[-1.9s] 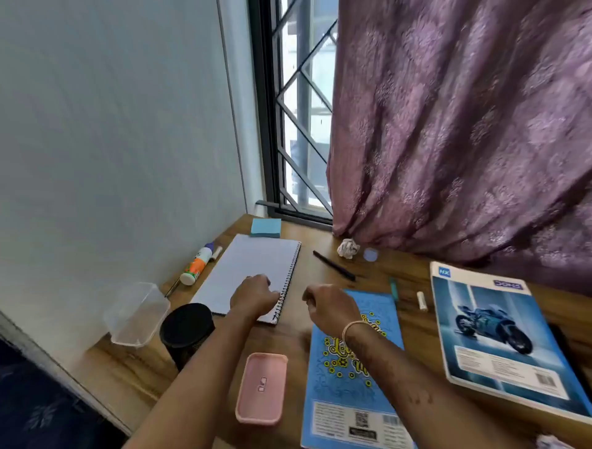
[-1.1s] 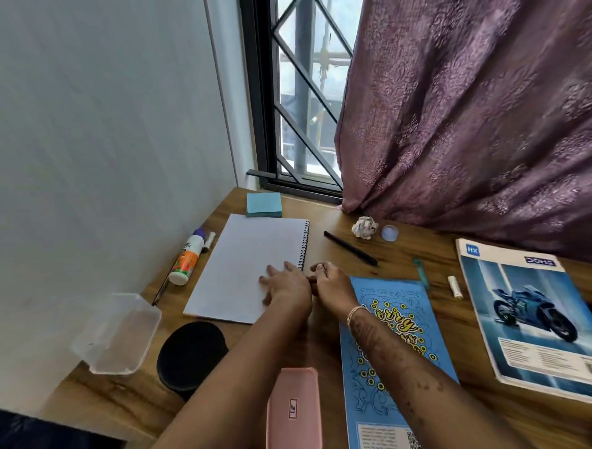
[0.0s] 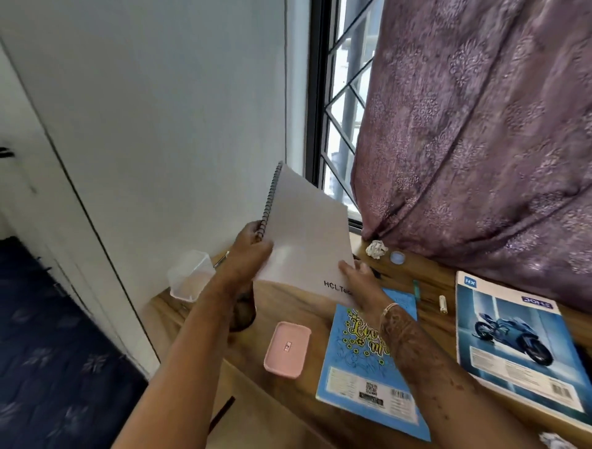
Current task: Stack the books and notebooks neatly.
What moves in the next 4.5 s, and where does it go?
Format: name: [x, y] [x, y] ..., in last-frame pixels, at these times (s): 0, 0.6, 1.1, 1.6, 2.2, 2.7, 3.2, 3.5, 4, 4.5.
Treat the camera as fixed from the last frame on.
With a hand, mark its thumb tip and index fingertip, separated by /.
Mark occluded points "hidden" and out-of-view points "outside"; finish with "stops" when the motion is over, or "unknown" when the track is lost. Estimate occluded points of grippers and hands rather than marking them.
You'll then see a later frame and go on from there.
white spiral notebook: [305, 236] [306, 318] [292, 339] [283, 343] [306, 348] [306, 332] [344, 323] [378, 332] [400, 341] [381, 314]
blue skiing notebook: [368, 356] [368, 356] [368, 356] [384, 346] [392, 294] [379, 343] [416, 354] [449, 360] [454, 360] [428, 333]
left hand: [269, 247]/[274, 229] [274, 312]/[265, 294] [258, 329]/[260, 307] [248, 332]/[252, 313] [270, 331]/[271, 308] [327, 338]/[327, 313] [362, 340]/[367, 317] [388, 313]/[407, 332] [434, 351]/[422, 336] [410, 324]/[400, 309]
right hand: [340, 263]/[340, 263] [356, 328]/[359, 308] [389, 398]/[436, 401] [380, 398]/[409, 403] [420, 289]/[414, 281] [317, 399]/[307, 341] [497, 391]/[501, 374] [518, 385]/[509, 379] [589, 403]/[585, 407] [546, 402]/outside

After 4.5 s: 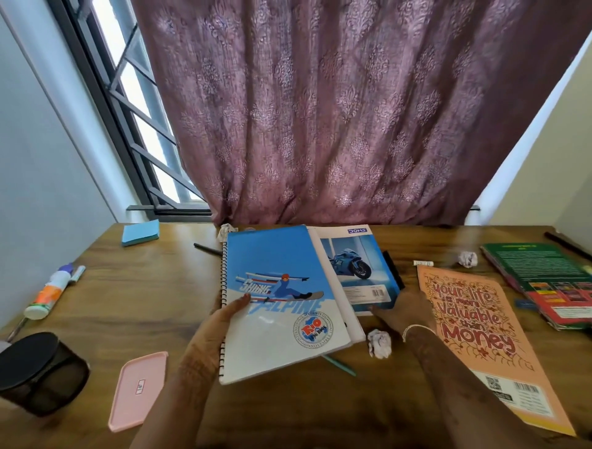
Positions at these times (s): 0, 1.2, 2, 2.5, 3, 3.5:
white spiral notebook: [225, 305] [250, 264] [286, 273] [290, 333] [314, 350] [348, 367]
blue skiing notebook: [279, 298] [291, 265] hidden hidden hidden hidden
motorcycle cover notebook: [352, 267] [332, 236] [348, 269] [360, 279] [384, 302] [416, 314]
orange notebook with car cover: [481, 333] [481, 333] [481, 333] [481, 333] [481, 333] [506, 334]
left hand: [253, 302]/[246, 290] [275, 258]/[269, 245] [308, 271]/[306, 260] [306, 257]/[315, 261] [352, 287]/[350, 282] [378, 300]/[370, 296]
right hand: [370, 308]/[400, 299] [325, 263]/[302, 224] [280, 315]/[286, 284] [405, 288]/[398, 294] [430, 312]/[428, 315] [509, 395]/[556, 401]

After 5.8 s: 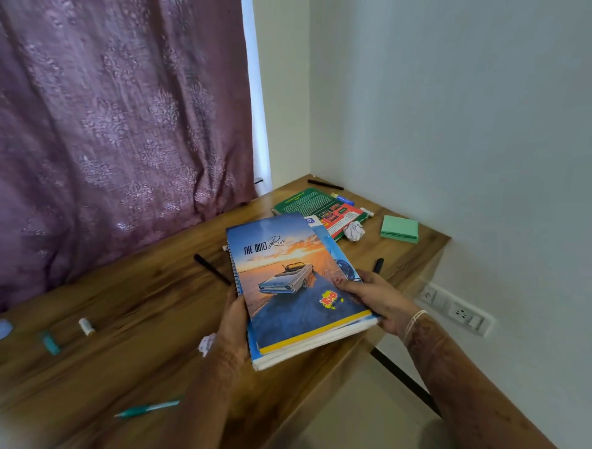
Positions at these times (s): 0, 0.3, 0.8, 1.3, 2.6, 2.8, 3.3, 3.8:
white spiral notebook: [273, 363] [347, 327] [349, 288] [310, 238] [282, 234] [286, 238] [328, 275] [395, 334]
motorcycle cover notebook: [339, 261] [380, 237] [368, 211] [334, 185] [306, 187] [309, 187] [337, 203] [378, 227]
orange notebook with car cover: [289, 280] [342, 258] [332, 233] [304, 202] [280, 200] [279, 200] [321, 243] [388, 312]
green and red illustrated book: [324, 211] [324, 211] [324, 211] [324, 211] [319, 201] [309, 191] [303, 227] [293, 279]
left hand: [251, 289]/[269, 281] [268, 263]/[297, 259] [285, 256]/[273, 249] [264, 230]/[256, 227] [252, 232]/[243, 226] [250, 229]/[238, 227] unknown
right hand: [333, 281]/[332, 280] [353, 265]/[351, 259] [358, 213]/[355, 225] [335, 218]/[344, 214] [328, 191]/[335, 189] [317, 164]/[322, 160] unknown

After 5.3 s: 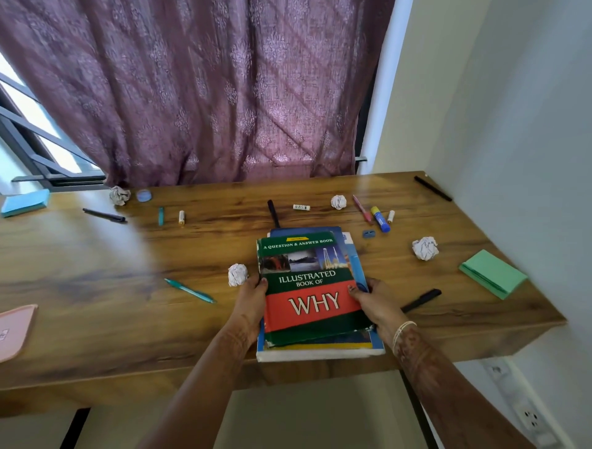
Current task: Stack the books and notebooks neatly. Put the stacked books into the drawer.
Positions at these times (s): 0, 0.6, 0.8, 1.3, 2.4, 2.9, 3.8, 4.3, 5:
wooden desk drawer: [370, 363] [370, 363] [370, 363] [370, 363] [384, 354] [384, 362] [395, 430] [397, 435] [384, 426]
left hand: [265, 281]/[276, 279] [271, 278]/[273, 269] [270, 277]/[271, 273] [305, 346]/[299, 342] [318, 403]/[332, 372] [316, 413]/[331, 380] outside outside [297, 364]/[282, 337]
right hand: [349, 285]/[349, 286] [350, 292]/[350, 286] [348, 295]/[351, 285] [425, 349]/[426, 339] [399, 354]/[373, 346] [405, 370]/[381, 363] outside/[442, 448] outside [357, 360]/[365, 334]

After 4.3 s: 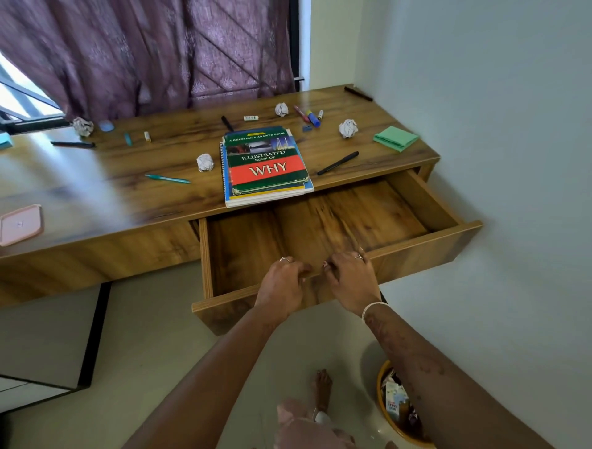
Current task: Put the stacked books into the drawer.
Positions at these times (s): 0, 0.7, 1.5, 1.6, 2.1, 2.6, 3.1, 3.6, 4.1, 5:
white spiral notebook: [268, 198] [268, 198] [269, 205] [269, 203] [273, 197] [281, 194] [319, 252] [362, 285] [373, 241] [330, 209]
motorcycle cover notebook: [302, 162] [302, 162] [295, 152] [295, 148] [224, 150] [225, 135] [264, 175] [432, 279] [421, 227] [332, 218]
orange notebook with car cover: [268, 193] [268, 193] [269, 196] [270, 195] [272, 189] [281, 185] [319, 241] [363, 272] [373, 230] [385, 251]
green and red illustrated book: [265, 161] [265, 161] [263, 159] [264, 158] [266, 149] [274, 134] [321, 183] [365, 227] [366, 200] [373, 215]
left hand: [300, 274]/[311, 262] [254, 187]/[242, 176] [242, 171]/[235, 174] [243, 164]/[236, 173] [248, 152]/[230, 152] [247, 140]/[219, 139] [283, 195]/[270, 194] [330, 237]/[332, 248] [347, 208]/[345, 221] [367, 231]/[344, 228]
right hand: [326, 263]/[327, 269] [295, 183]/[301, 171] [281, 168]/[292, 160] [282, 168]/[292, 160] [284, 164]/[285, 160] [299, 132]/[298, 150] [358, 187]/[341, 195] [402, 231]/[389, 240] [397, 191]/[393, 207] [401, 218]/[400, 213]

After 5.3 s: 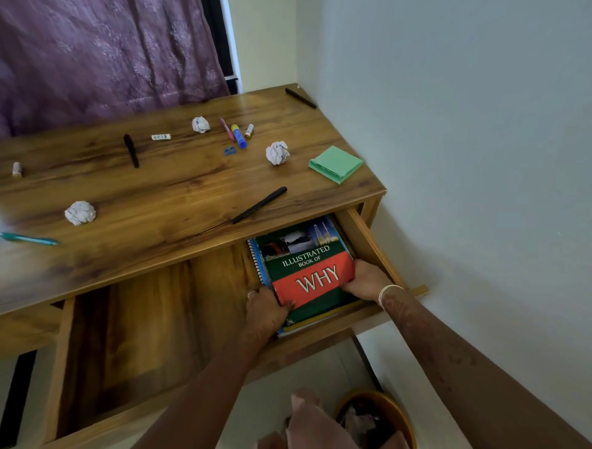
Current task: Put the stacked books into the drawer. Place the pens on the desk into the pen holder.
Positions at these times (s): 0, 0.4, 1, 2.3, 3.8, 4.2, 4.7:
motorcycle cover notebook: [262, 268] [266, 262] [267, 265] [268, 257] [268, 257] [268, 257] hidden
green and red illustrated book: [310, 271] [312, 269] [319, 271] [322, 269] [313, 261] [313, 261] hidden
left hand: [295, 299]/[272, 286] [304, 305]/[279, 275] [302, 313]/[288, 284] [291, 291]/[287, 274] [187, 298]/[183, 278] outside outside
right hand: [336, 283]/[336, 279] [325, 275]/[329, 253] [325, 297]/[334, 261] [294, 323]/[316, 261] [229, 279]/[231, 253] [25, 314]/[20, 279] outside

